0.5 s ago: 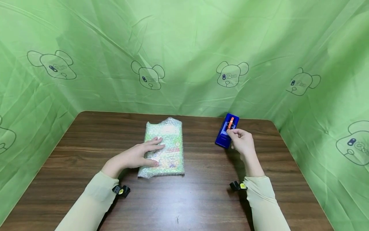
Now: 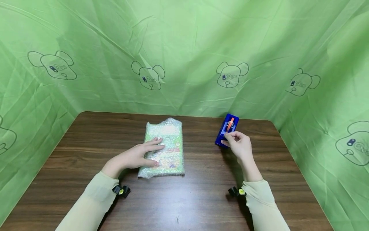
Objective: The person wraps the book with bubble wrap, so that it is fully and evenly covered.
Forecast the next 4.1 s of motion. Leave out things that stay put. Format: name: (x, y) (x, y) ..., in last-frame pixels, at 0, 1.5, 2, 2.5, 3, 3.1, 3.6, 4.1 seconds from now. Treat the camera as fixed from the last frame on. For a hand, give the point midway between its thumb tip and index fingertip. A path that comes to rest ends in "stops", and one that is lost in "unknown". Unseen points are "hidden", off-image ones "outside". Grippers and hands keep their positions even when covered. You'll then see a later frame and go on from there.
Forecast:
strip of clear tape: (227, 132) (226, 138) (226, 139) (226, 139) (226, 140) (226, 140) (224, 145) (222, 146)
right hand: (226, 136) (224, 145) (225, 145) (226, 145) (226, 146) (227, 146) (225, 150) (223, 150)

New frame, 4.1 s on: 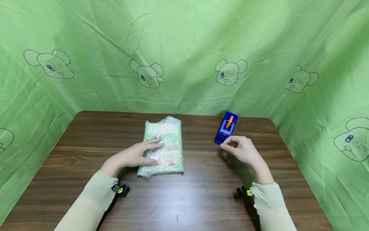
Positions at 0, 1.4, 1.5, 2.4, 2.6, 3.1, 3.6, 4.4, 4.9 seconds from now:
strip of clear tape: (221, 144) (215, 140) (214, 141) (182, 135) (177, 134) (172, 138) (169, 141) stops
right hand: (222, 148) (215, 144) (214, 144) (183, 137) (177, 137) (172, 141) (172, 143) (174, 144) (178, 144)

